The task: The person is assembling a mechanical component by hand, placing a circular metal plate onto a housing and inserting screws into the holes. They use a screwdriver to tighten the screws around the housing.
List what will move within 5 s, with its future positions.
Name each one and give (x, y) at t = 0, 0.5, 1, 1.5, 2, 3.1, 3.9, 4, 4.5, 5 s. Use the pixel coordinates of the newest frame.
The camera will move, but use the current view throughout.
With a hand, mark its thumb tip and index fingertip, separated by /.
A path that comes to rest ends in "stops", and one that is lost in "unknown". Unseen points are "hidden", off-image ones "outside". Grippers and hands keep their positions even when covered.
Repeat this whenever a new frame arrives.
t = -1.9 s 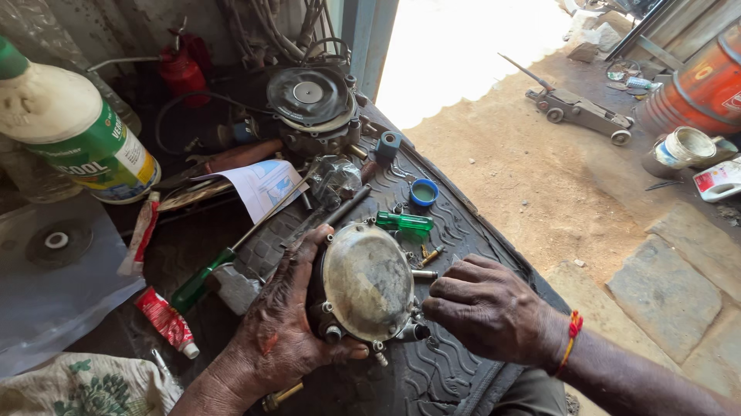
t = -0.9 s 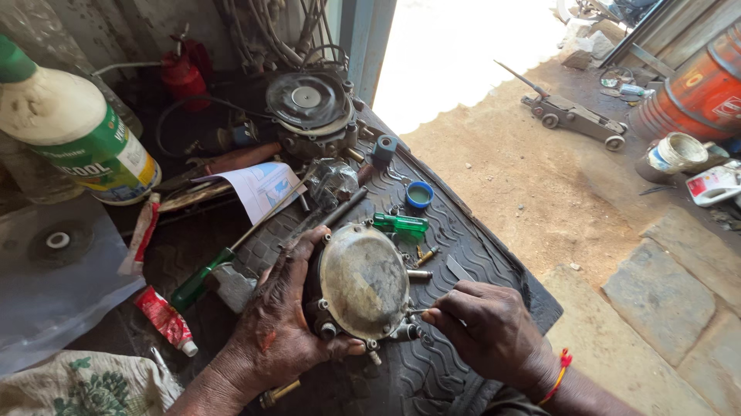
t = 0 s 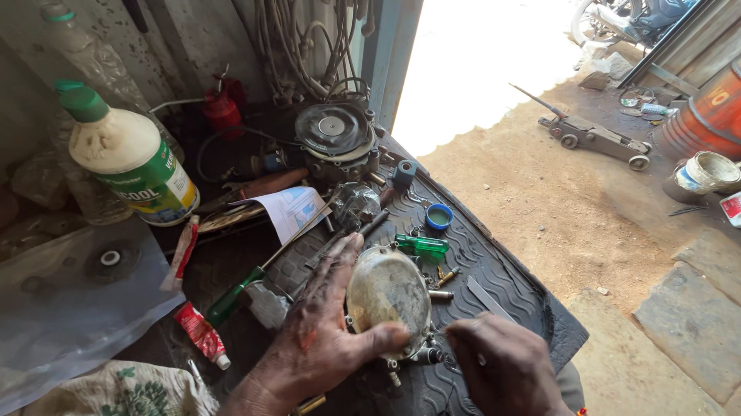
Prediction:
small metal hex key: (443, 333) (441, 276) (438, 279) (440, 280) (441, 277) (438, 283) (405, 243) stops
left hand: (403, 335)/(349, 239) (396, 313)/(359, 231) (397, 313)/(361, 232) (399, 312)/(364, 231) (396, 311)/(364, 230) (392, 311)/(359, 240) (392, 315)/(360, 239) stops
right hand: (451, 338)/(451, 331) (446, 279)/(447, 274) (456, 287)/(446, 276) (452, 290)/(451, 281) (446, 283)/(453, 277) (441, 286)/(452, 293) (412, 248)/(416, 237) (412, 251)/(413, 240) (418, 254)/(411, 241) (411, 255)/(407, 244)

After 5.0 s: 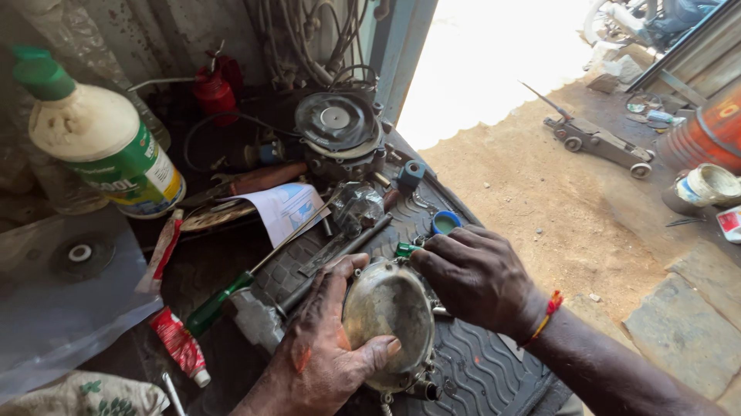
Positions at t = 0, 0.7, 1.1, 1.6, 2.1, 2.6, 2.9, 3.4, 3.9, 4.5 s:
small metal hex key: (409, 259) (418, 256) (412, 259) (414, 257) (411, 258) (447, 236) (381, 269) (361, 267) (360, 270) (366, 263)
left hand: (391, 340)/(365, 251) (391, 334)/(362, 256) (398, 332)/(363, 253) (397, 334)/(361, 251) (390, 386)/(338, 256) (389, 385)/(338, 254) (385, 381)/(335, 255) (379, 383)/(334, 259) (382, 385)/(338, 260) (376, 386)/(341, 260)
right hand: (418, 269)/(414, 256) (424, 259)/(429, 249) (420, 259)/(447, 276) (418, 260)/(444, 276) (418, 262)/(423, 256) (453, 241)/(454, 236) (391, 275)/(392, 261) (370, 271)/(372, 259) (382, 289)/(365, 268) (389, 291)/(373, 269)

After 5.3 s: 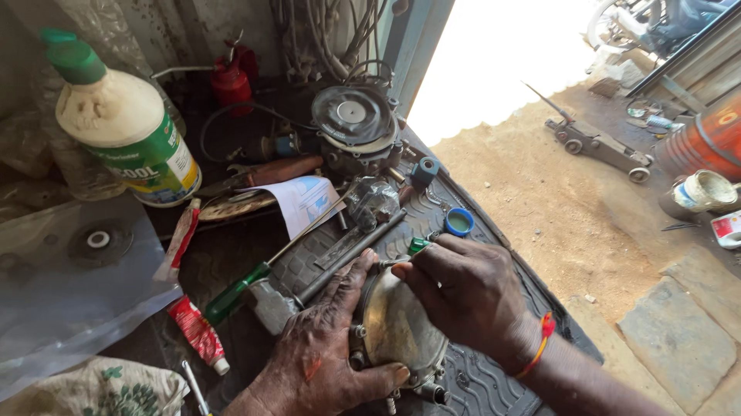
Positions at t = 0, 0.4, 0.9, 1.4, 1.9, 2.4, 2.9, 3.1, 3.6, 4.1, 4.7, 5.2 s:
round metal housing with domed cover: (401, 324) (402, 322) (409, 311) (408, 313) (408, 306) (407, 304) (406, 308) (403, 310) (404, 309) (408, 308) (416, 302) (416, 297)
small metal hex key: (396, 262) (387, 264) (395, 252) (395, 253) (389, 281) (382, 314) (380, 312) (379, 313) (387, 316) (383, 317) (389, 314) (396, 314)
left hand: (400, 377)/(357, 250) (406, 374)/(356, 252) (418, 367)/(372, 240) (421, 365)/(375, 239) (419, 370)/(373, 238) (418, 370)/(374, 237) (419, 374)/(377, 240) (416, 378)/(377, 239) (420, 374)/(378, 243) (419, 370)/(374, 243) (426, 372)/(364, 234) (434, 365)/(402, 251)
right hand: (395, 270)/(427, 279) (392, 261)/(428, 292) (398, 254)/(413, 260) (401, 249)/(412, 257) (416, 307)/(416, 299) (400, 336)/(394, 317) (405, 344)/(385, 316) (403, 347)/(381, 318) (399, 324)/(411, 306) (388, 327)/(425, 337) (409, 341)/(398, 312) (415, 334)/(408, 305)

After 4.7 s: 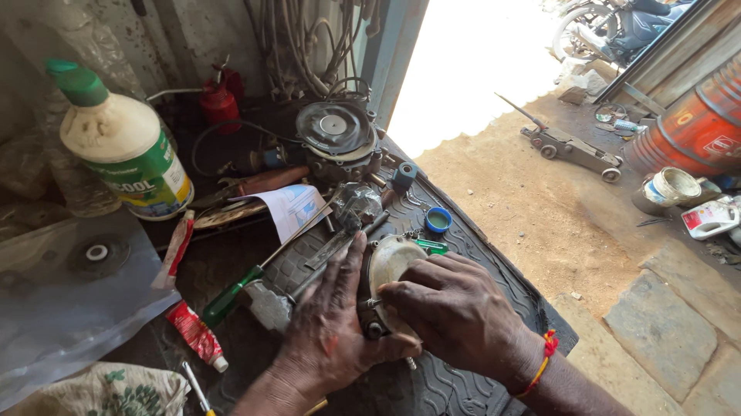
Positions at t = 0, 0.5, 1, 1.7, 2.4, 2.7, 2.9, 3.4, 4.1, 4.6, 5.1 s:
small metal hex key: (377, 300) (385, 301) (449, 309) (441, 329) (445, 333) (443, 336) (441, 338) (429, 346) (455, 297) stops
left hand: (416, 356)/(353, 232) (423, 349)/(388, 245) (427, 338)/(381, 257) (426, 343)/(387, 265) (426, 344)/(385, 268) (426, 342)/(385, 266) (425, 348)/(385, 271) (425, 357)/(384, 273) (425, 344)/(385, 267) (425, 341)/(386, 267) (429, 351)/(385, 268)
right hand: (397, 324)/(385, 297) (403, 318)/(395, 291) (455, 313)/(457, 303) (447, 333)/(449, 323) (449, 336)/(460, 327) (449, 339)/(462, 342) (450, 345)/(468, 354) (433, 357)/(433, 342) (462, 305)/(462, 294) (463, 304)/(458, 292) (454, 309)/(453, 299)

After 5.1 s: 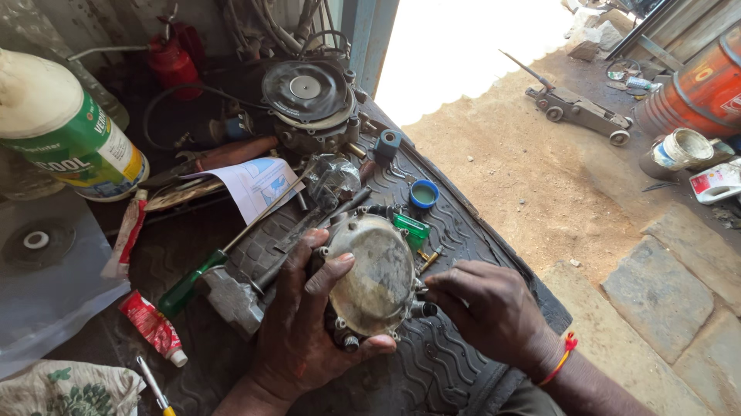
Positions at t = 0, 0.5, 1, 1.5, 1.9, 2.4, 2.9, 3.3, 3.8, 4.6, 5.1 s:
small metal hex key: (427, 287) (437, 286) (437, 286) (438, 288) (434, 291) (431, 295) (432, 294) (426, 268) (418, 235) (418, 231) (413, 232)
left hand: (395, 348)/(344, 258) (396, 348)/(345, 256) (397, 345)/(345, 255) (395, 342)/(345, 255) (390, 345)/(343, 252) (390, 342)/(341, 252) (384, 334)/(342, 254) stops
right hand: (428, 297)/(428, 286) (450, 293)/(450, 284) (449, 295)/(452, 292) (451, 298)/(451, 298) (443, 302)/(445, 295) (436, 307)/(432, 295) (440, 308)/(434, 297) (447, 291)/(444, 286) (421, 241)/(424, 232) (423, 235)/(436, 237) (417, 233)/(427, 238)

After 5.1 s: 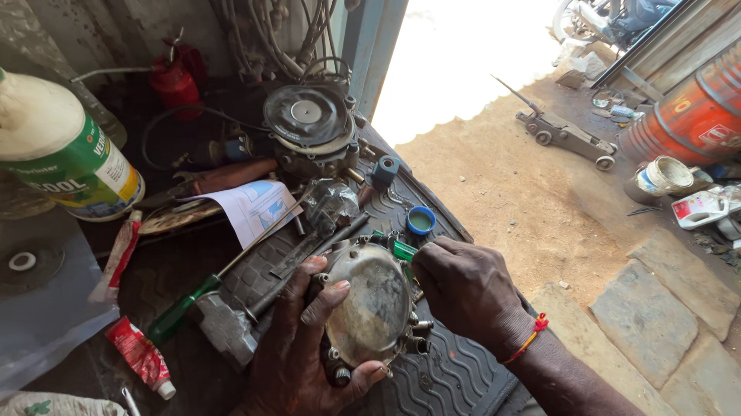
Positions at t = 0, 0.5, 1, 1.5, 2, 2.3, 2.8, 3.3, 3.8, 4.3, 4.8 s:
round metal housing with domed cover: (366, 305) (363, 306) (360, 302) (363, 305) (361, 306) (362, 308) (356, 302) (353, 303) (349, 302) (358, 299) (357, 306)
small metal hex key: (411, 263) (422, 265) (414, 264) (413, 263) (415, 263) (411, 258) (366, 237) (361, 235) (357, 232) (373, 232) (372, 240)
left hand: (382, 366)/(340, 283) (385, 380)/(337, 287) (386, 375)/(336, 284) (383, 374)/(304, 263) (382, 370)/(308, 264) (384, 375)/(308, 267) (377, 369)/(304, 265) (369, 363)/(300, 265) (368, 361)/(296, 262) (375, 372)/(304, 266) (377, 379)/(303, 268)
right hand: (414, 265)/(425, 270) (421, 270)/(434, 282) (417, 268)/(423, 278) (412, 264)/(425, 272) (417, 268)/(425, 269) (414, 268)/(417, 264) (376, 245)/(376, 238) (372, 244)/(366, 232) (366, 229)/(378, 239) (380, 239)/(397, 247) (373, 241)/(409, 262)

